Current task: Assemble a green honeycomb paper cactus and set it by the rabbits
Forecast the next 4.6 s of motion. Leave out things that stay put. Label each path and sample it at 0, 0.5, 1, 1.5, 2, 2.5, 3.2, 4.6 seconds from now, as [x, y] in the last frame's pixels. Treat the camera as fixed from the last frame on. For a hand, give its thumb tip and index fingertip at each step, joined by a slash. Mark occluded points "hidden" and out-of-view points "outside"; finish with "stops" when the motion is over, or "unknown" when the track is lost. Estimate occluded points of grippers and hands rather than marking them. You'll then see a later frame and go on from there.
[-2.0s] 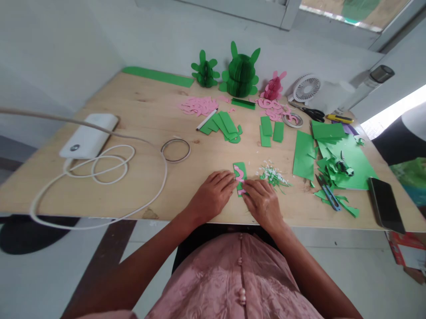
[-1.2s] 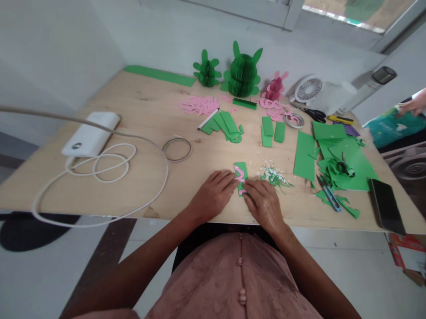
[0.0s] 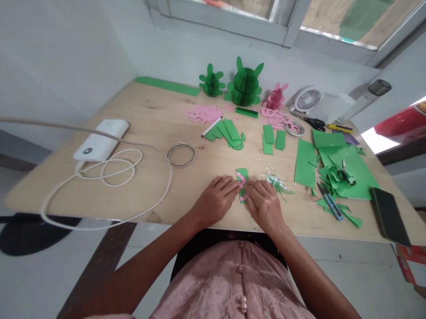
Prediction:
right hand: [245, 196]/[241, 189] [244, 188]/[238, 180] [244, 187]/[237, 180] [243, 188]/[238, 179] [245, 189]/[239, 181] [303, 209]/[296, 199] [343, 204]/[341, 201] [210, 124]/[210, 126]

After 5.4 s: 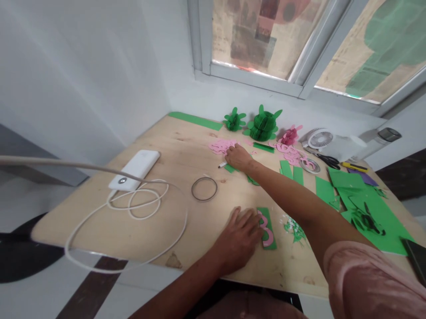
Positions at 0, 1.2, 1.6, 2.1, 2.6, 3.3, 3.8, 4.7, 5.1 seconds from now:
white pen: [228, 161] [281, 225] [273, 225] [273, 225] [273, 226] [273, 226] [288, 221] [283, 217] [282, 219]
right hand: [229, 159]/[229, 162] [274, 222]/[270, 213] [268, 225]/[264, 214] [267, 226]/[263, 215] [267, 226]/[262, 215] [267, 227]/[262, 215] [279, 219]/[275, 206] [271, 213]/[270, 214] [270, 212]/[267, 210]

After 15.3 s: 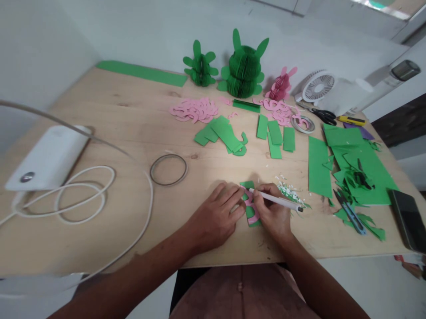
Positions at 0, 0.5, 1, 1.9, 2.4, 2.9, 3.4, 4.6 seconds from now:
white pen: [273, 198] [273, 199] [275, 199] [276, 199] [277, 198] [278, 198] [283, 201] [268, 226]
right hand: [256, 192]/[256, 195] [256, 192]/[257, 196] [257, 192]/[257, 196] [257, 192]/[258, 196] [259, 192]/[259, 196] [259, 192]/[260, 196] [262, 192]/[258, 189] [256, 209]/[248, 198]

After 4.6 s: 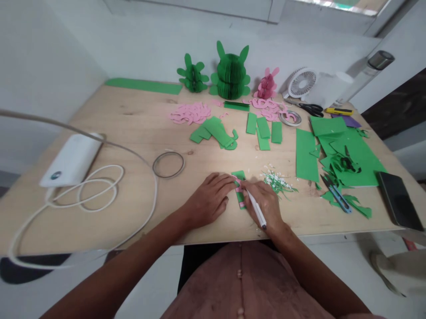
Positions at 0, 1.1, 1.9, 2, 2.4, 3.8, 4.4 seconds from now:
white pen: [255, 206] [270, 192] [266, 173] [266, 172] [265, 173] stops
right hand: [245, 193]/[237, 183] [252, 186]/[246, 178] [245, 177]/[246, 177] [245, 177]/[245, 177] [244, 177]/[245, 178] stops

